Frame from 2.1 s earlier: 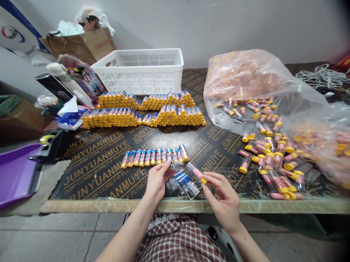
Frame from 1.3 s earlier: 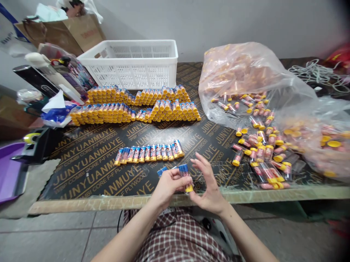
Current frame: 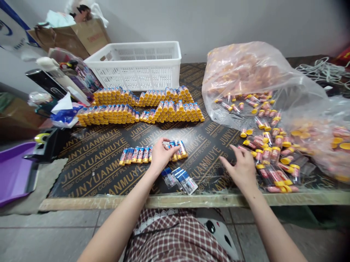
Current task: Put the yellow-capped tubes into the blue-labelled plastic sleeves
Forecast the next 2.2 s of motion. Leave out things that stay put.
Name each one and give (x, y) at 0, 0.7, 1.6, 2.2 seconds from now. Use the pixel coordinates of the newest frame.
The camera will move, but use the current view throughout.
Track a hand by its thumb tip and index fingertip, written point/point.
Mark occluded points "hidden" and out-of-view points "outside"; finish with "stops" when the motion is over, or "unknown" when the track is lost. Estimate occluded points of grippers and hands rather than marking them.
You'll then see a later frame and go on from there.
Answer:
yellow-capped tube: (236, 161) (226, 164) (205, 175) (190, 178)
blue-labelled plastic sleeve: (169, 178) (167, 176) (184, 166) (180, 166)
left hand: (180, 147)/(172, 143) (163, 171)/(160, 174) (179, 159)/(178, 163) (186, 163)/(183, 163)
right hand: (222, 157)/(230, 145) (225, 165)/(233, 149) (203, 179)/(212, 163) (193, 187)/(198, 172)

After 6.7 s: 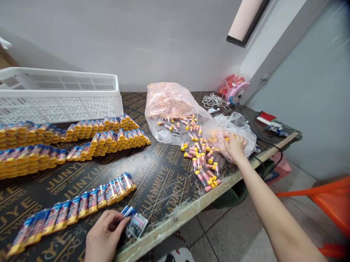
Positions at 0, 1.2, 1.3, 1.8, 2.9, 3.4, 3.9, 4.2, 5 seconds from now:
yellow-capped tube: hidden (146, 200) (132, 208) (112, 219) (118, 232) (94, 197) stops
blue-labelled plastic sleeve: (130, 215) (111, 208) (107, 208) (97, 214) (115, 225) (94, 194) stops
yellow-capped tube: hidden (178, 196) (178, 196) (178, 196) (178, 196) (178, 195) (179, 195) (171, 191) (138, 208)
blue-labelled plastic sleeve: hidden hidden hidden hidden hidden (124, 220) (129, 218) (127, 218) (120, 208)
small clear bag of yellow caps: (234, 136) (212, 147) stops
left hand: (131, 217)/(123, 221) (120, 198)/(118, 200) (115, 199)/(115, 201) (112, 200)/(113, 202) (134, 218)/(136, 216) (108, 186)/(101, 189) (128, 214)/(125, 219) (127, 215)/(122, 219) (112, 203)/(114, 206)
right hand: (223, 140)/(225, 137) (157, 194)/(152, 180) (146, 207)/(143, 189) (137, 219)/(132, 215) (140, 234)/(132, 198) (172, 187)/(173, 179) (178, 195)/(176, 189) (171, 193)/(167, 179) (152, 219)/(147, 209)

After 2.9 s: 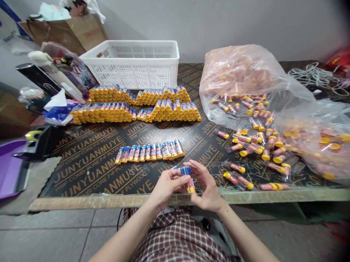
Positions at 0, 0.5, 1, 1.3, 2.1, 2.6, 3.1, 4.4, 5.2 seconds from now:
yellow-capped tube: (189, 182) (162, 150) stops
blue-labelled plastic sleeve: (187, 176) (162, 147) stops
yellow-capped tube: (232, 180) (231, 179) (230, 179) (228, 172) (197, 172) (186, 179) (192, 187) (156, 149) (156, 149)
blue-labelled plastic sleeve: hidden (176, 176) (179, 176) (179, 176) (177, 165) (177, 169) (191, 181) (156, 148) (156, 148)
yellow-capped tube: (236, 167) (236, 167) (236, 167) (236, 167) (236, 167) (236, 167) (236, 167) (226, 162) (202, 181)
blue-labelled plastic sleeve: hidden hidden hidden hidden hidden hidden hidden (180, 176) (176, 167)
left hand: (193, 178)/(191, 178) (166, 145)/(160, 146) (177, 173)/(175, 176) (178, 173)/(174, 175) (173, 159)/(172, 162) (181, 164)/(177, 163) (196, 181)/(192, 183) (177, 174)/(175, 176) (179, 169)/(173, 163)
right hand: (192, 192)/(191, 162) (224, 169)/(225, 162) (226, 178)/(225, 172) (224, 174)/(221, 160) (204, 186)/(203, 177) (199, 188)/(191, 180) (198, 197)/(193, 169) (220, 161)/(222, 148) (196, 179)/(201, 159)

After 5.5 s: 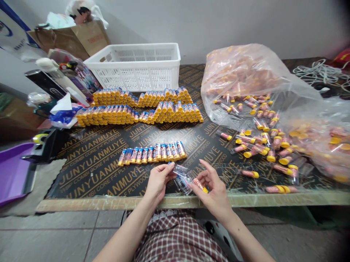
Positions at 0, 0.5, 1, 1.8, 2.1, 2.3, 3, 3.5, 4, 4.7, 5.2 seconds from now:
yellow-capped tube: (198, 183) (190, 182) (190, 184) (149, 153) stops
blue-labelled plastic sleeve: (180, 171) (180, 171) (188, 177) (150, 150) stops
yellow-capped tube: (249, 174) (249, 174) (249, 174) (249, 174) (247, 172) (245, 172) (205, 175) (199, 176) (190, 180) (188, 182) (194, 191)
blue-labelled plastic sleeve: hidden hidden hidden hidden hidden (181, 177) (182, 174) (179, 168) (178, 171) (179, 171) (192, 185)
left hand: (177, 164)/(175, 168) (186, 171)/(182, 167) (193, 178)/(193, 178) (167, 153)/(159, 151) (157, 147)/(150, 144) (176, 168)/(171, 170) (179, 172)/(174, 174) (175, 163)/(174, 165) (172, 161)/(172, 166) (183, 168)/(181, 167) (198, 187)/(198, 186)
right hand: (193, 183)/(200, 161) (188, 190)/(191, 169) (195, 193)/(193, 165) (207, 178)/(218, 152) (240, 171)/(241, 161) (243, 171)/(240, 165) (210, 179)/(208, 175) (207, 189)/(204, 177) (201, 193)/(196, 181) (200, 192)/(191, 180) (200, 203)/(195, 171)

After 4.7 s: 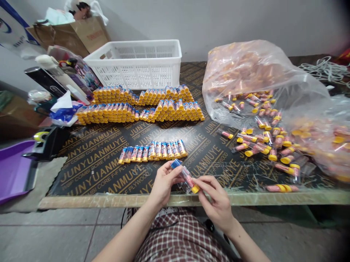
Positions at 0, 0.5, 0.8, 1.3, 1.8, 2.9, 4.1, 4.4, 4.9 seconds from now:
yellow-capped tube: (189, 180) (194, 190) (194, 188) (143, 152) (146, 152) stops
blue-labelled plastic sleeve: (179, 170) (192, 183) (193, 182) (143, 148) (147, 150) stops
yellow-capped tube: (226, 135) (226, 135) (226, 135) (228, 134) (222, 159) (202, 175) (194, 192) (194, 191) (138, 153)
blue-labelled plastic sleeve: hidden hidden hidden hidden (181, 176) (180, 168) (191, 183) (192, 185) (138, 149)
yellow-capped tube: hidden hidden hidden hidden (237, 149) (230, 153) (230, 153) (230, 153) (234, 153)
left hand: (183, 166)/(182, 165) (198, 186)/(198, 185) (197, 186)/(198, 185) (149, 147)/(143, 151) (182, 176)/(178, 175) (181, 168)/(176, 163) (197, 184)/(195, 183) (198, 186)/(195, 186) (145, 146)/(139, 149)
right hand: (201, 191)/(192, 179) (200, 201)/(196, 169) (197, 201)/(195, 168) (225, 133)/(229, 129) (220, 161)/(221, 158) (211, 189)/(210, 178) (199, 200)/(195, 172) (197, 202)/(194, 173) (225, 153)/(234, 143)

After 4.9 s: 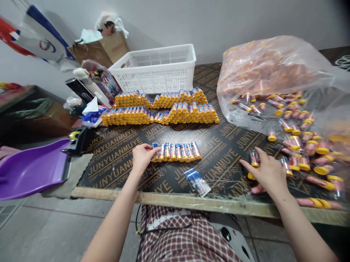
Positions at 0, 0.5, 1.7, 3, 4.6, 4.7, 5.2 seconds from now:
yellow-capped tube: (254, 158) (247, 160) (212, 182) (181, 171) (148, 154) stops
blue-labelled plastic sleeve: hidden (197, 179) (193, 170) (180, 164) (148, 152) stops
yellow-capped tube: (254, 176) (254, 176) (254, 176) (254, 176) hidden (225, 177) (215, 176)
blue-labelled plastic sleeve: hidden hidden hidden (196, 180) (190, 166) (192, 164) (196, 166)
left hand: (161, 147)/(155, 150) (197, 178)/(194, 179) (188, 162)/(186, 167) (187, 165)/(182, 165) (196, 169)/(190, 166) (193, 164)/(190, 165) (191, 161)/(191, 166)
right hand: (244, 158)/(254, 148) (242, 159)/(244, 156) (222, 194)/(212, 182) (212, 196)/(222, 164) unknown

